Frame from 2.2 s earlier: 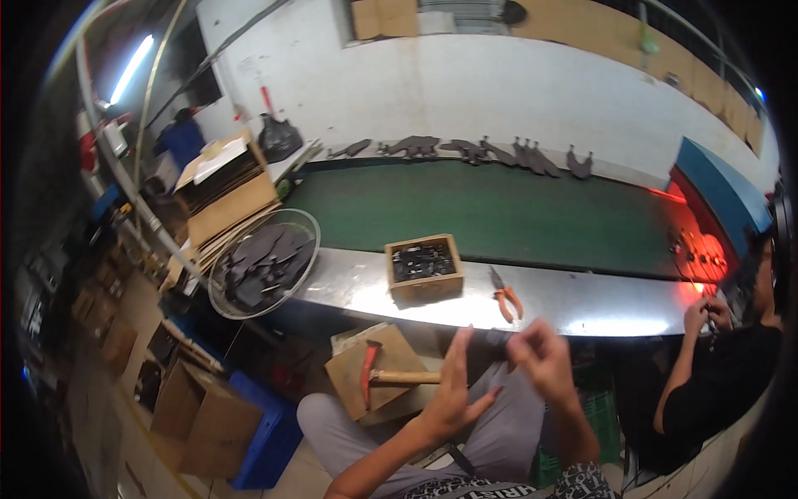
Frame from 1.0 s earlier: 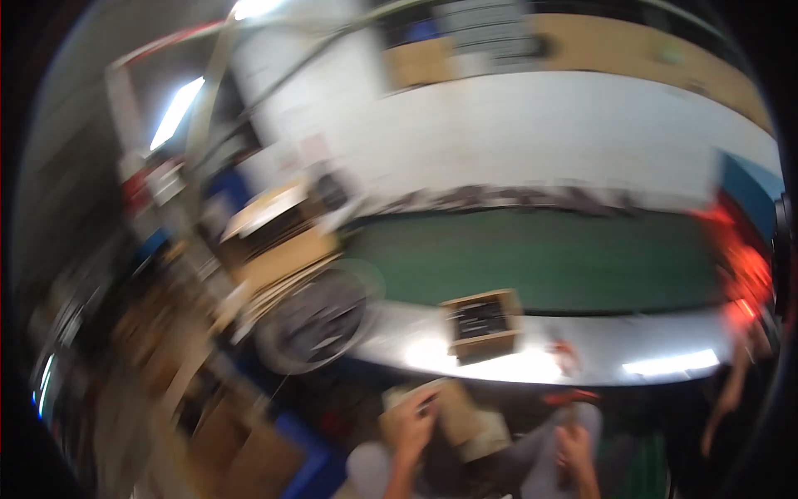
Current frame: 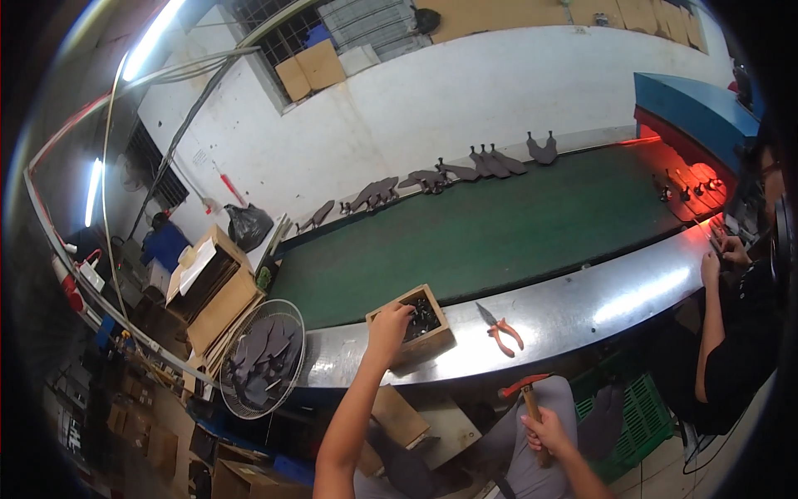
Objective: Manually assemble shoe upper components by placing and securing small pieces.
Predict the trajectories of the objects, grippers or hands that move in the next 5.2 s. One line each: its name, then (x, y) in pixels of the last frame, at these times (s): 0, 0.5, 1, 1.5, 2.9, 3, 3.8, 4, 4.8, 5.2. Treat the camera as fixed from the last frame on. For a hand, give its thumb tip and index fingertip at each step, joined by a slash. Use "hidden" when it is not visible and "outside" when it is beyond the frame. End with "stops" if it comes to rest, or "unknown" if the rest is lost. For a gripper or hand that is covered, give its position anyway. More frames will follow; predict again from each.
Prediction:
red-headed hammer with wooden handle: (531, 407) (532, 402) (520, 398) (434, 415) (361, 417) (359, 416) (402, 417) (401, 429) (396, 431) (387, 434)
small black heel tip: hidden (418, 309) (426, 393) (408, 442) hidden hidden (381, 421) stops
left hand: (407, 315)/(409, 307) (414, 310)/(408, 303) (421, 393)/(417, 388) (413, 453)/(403, 445) (391, 425)/(382, 415) (389, 425)/(380, 414) (388, 426)/(381, 416) (387, 427)/(381, 417) (394, 430)/(372, 409) (402, 432)/(346, 405)
right hand: (523, 418)/(530, 422) (522, 417)/(526, 420) (501, 419)/(495, 422) (414, 447)/(410, 432) (379, 427)/(373, 418) (378, 427)/(371, 417) (413, 439)/(406, 423) (410, 450)/(403, 430) (399, 458)/(391, 435) (390, 455)/(375, 428)

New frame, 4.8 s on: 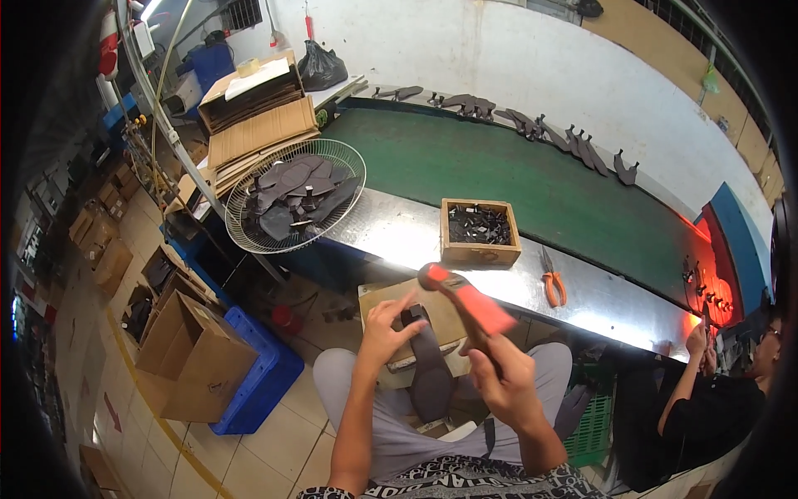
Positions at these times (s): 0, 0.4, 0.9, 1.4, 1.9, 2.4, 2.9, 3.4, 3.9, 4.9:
red-headed hammer with wooden handle: (474, 327) (457, 327) (480, 299) (427, 333) stops
dark high-heel shoe sole: (429, 371) (428, 369) (444, 384) (450, 441) (476, 453) (509, 452) (540, 447) (343, 228) (345, 169) hidden
small black heel tip: (410, 313) (412, 314) (426, 336) (442, 391) hidden hidden hidden hidden hidden hidden
left hand: (424, 327)/(410, 296) (427, 333)/(386, 279) (430, 341)/(430, 323) (449, 408)/(458, 410) (493, 444)/(501, 446) (520, 446)/(526, 465) (532, 444)/(528, 466) (270, 178)/(277, 187) (433, 267)/(428, 250) (512, 259)/(506, 240)
right hand: (470, 358)/(472, 329) (456, 352)/(459, 314) (480, 323)/(481, 296) (449, 369)/(437, 350) (502, 426)/(484, 419) (520, 432)/(507, 427) (540, 435)/(521, 425) (542, 381)/(527, 383) (522, 379)/(522, 382) (540, 361)/(538, 358)

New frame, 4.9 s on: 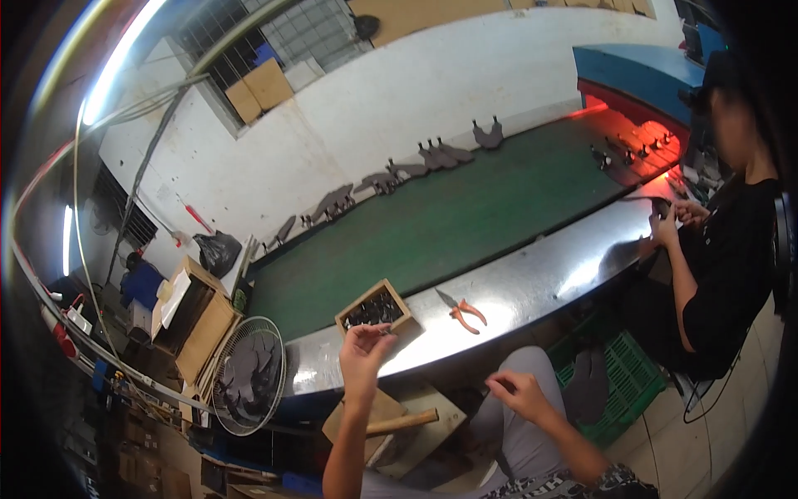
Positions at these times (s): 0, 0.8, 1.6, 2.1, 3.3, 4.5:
small black heel tip: (384, 331) (453, 403) (441, 326) (436, 313) stops
small black heel tip: hidden hidden hidden hidden (421, 414) (435, 428)
left hand: (390, 339)/(376, 327) (457, 414)/(443, 398) (388, 343)/(384, 333) (378, 348)/(375, 338) (417, 422)/(412, 402) (432, 424)/(428, 421)
right hand: (492, 387)/(491, 384) (466, 411)/(460, 391) (442, 331)/(440, 325) (439, 319)/(437, 312) (429, 417)/(422, 398) (442, 439)/(434, 420)

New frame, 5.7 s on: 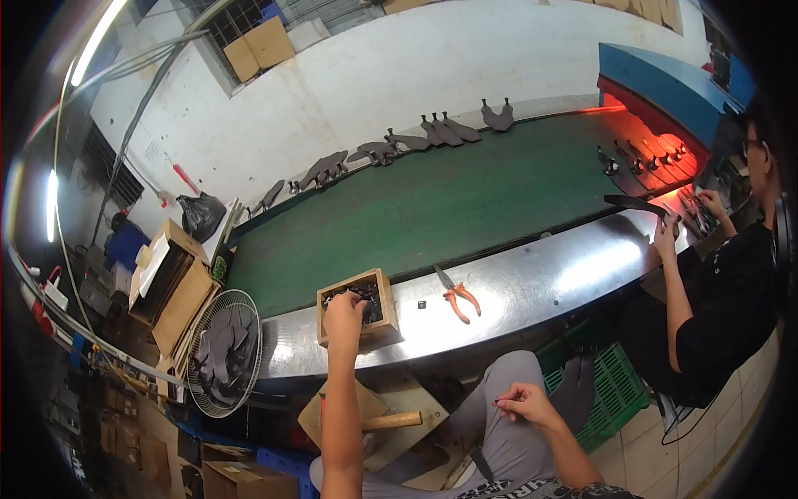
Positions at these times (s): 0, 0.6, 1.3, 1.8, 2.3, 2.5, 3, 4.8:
small black heel tip: hidden hidden (426, 320) (433, 304) stops
left hand: (363, 302)/(355, 298) (422, 332)/(421, 331) (422, 326)/(420, 320) (429, 312)/(425, 304) (398, 300)/(396, 288) (397, 304)/(396, 288) (352, 313)/(347, 306) (424, 330)/(410, 329)

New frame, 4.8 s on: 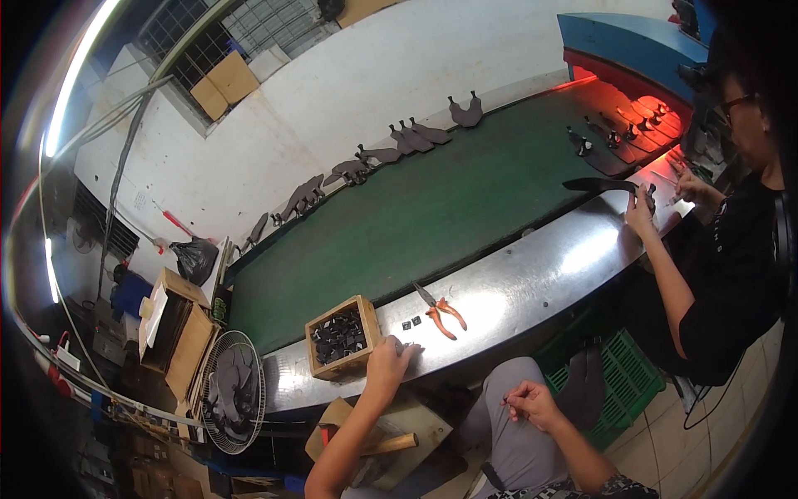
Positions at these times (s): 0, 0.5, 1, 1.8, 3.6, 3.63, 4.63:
small black heel tip: hidden hidden hidden (419, 348) (425, 348) (426, 348) (420, 330)
left hand: (414, 349)/(401, 349) (405, 339)/(394, 343) (356, 343)/(357, 336) (415, 344)/(410, 340) (425, 358)/(416, 352) (426, 357)/(417, 351) (401, 339)/(396, 330)

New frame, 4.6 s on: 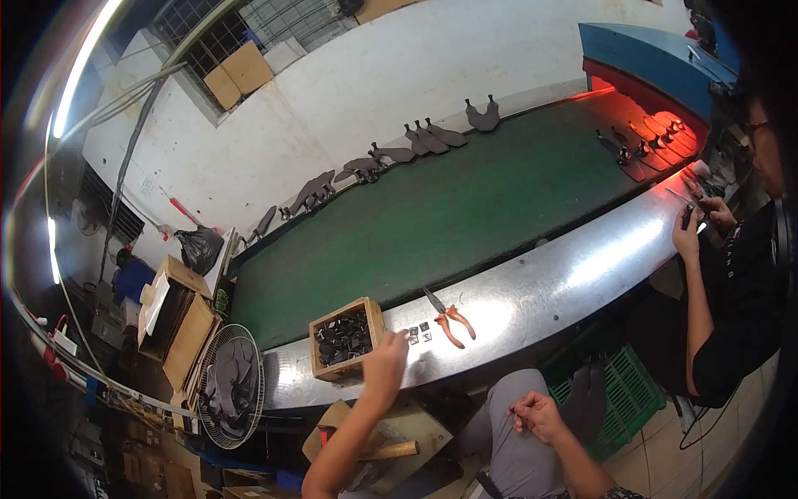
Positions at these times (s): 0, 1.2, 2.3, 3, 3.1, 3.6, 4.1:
small black heel tip: hidden (401, 347) (413, 357) (416, 350) stops
small black heel tip: hidden hidden hidden hidden hidden (368, 335) (428, 365)
left hand: (407, 344)/(402, 335) (395, 347)/(396, 348) (425, 362)/(413, 360) (395, 355)/(385, 350) (368, 347)/(360, 345) (366, 334)/(363, 333) (427, 370)/(422, 354)

